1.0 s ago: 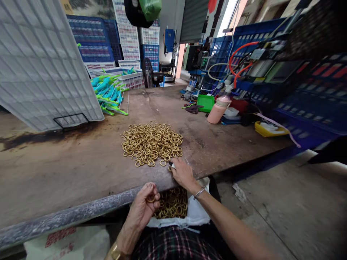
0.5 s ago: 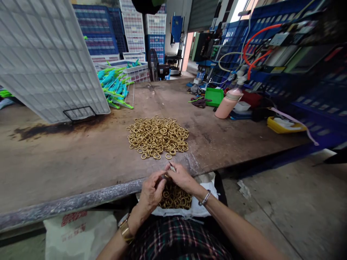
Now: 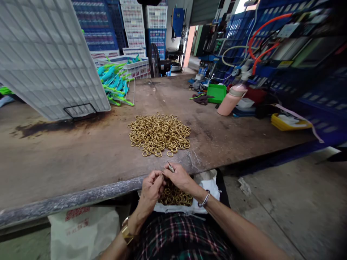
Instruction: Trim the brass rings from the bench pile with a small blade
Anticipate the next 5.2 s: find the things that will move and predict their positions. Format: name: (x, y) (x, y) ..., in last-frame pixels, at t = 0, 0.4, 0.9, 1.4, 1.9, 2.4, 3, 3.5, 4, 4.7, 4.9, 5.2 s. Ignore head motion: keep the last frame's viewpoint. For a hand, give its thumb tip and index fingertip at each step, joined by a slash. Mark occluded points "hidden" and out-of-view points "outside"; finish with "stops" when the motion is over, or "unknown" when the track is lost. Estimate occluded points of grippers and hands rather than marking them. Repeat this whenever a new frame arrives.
small trimming blade: (170, 167) (171, 167) (165, 177) (165, 178) (167, 177) (165, 180) (168, 158) (169, 158) (170, 166) (166, 169) (166, 169) (164, 174)
brass ring: (163, 176) (162, 175) (160, 175) (160, 176) (162, 177) (161, 177) (154, 187) (151, 188) hidden hidden hidden hidden
brass ring: (170, 153) (170, 153) (170, 153) (170, 153) (170, 153) (170, 153) (170, 152) (165, 160) (157, 172) (159, 175) stops
left hand: (164, 174)/(164, 178) (162, 175)/(162, 181) (159, 175)/(159, 179) (160, 176)/(160, 182) (161, 180)/(163, 187) (159, 180)/(159, 186) (157, 176)/(157, 187) (155, 176)/(155, 175) (156, 170)/(155, 171) (159, 173)/(159, 179) stops
right hand: (163, 170)/(164, 175) (164, 169)/(164, 176) (168, 179)/(162, 179) (168, 180)/(162, 179) (169, 180)/(164, 181) (168, 182)/(163, 182) (173, 162)/(170, 157) (174, 158)/(170, 156) (162, 171)/(164, 175) (160, 170)/(162, 176) (160, 168)/(162, 174) (165, 174)/(162, 175)

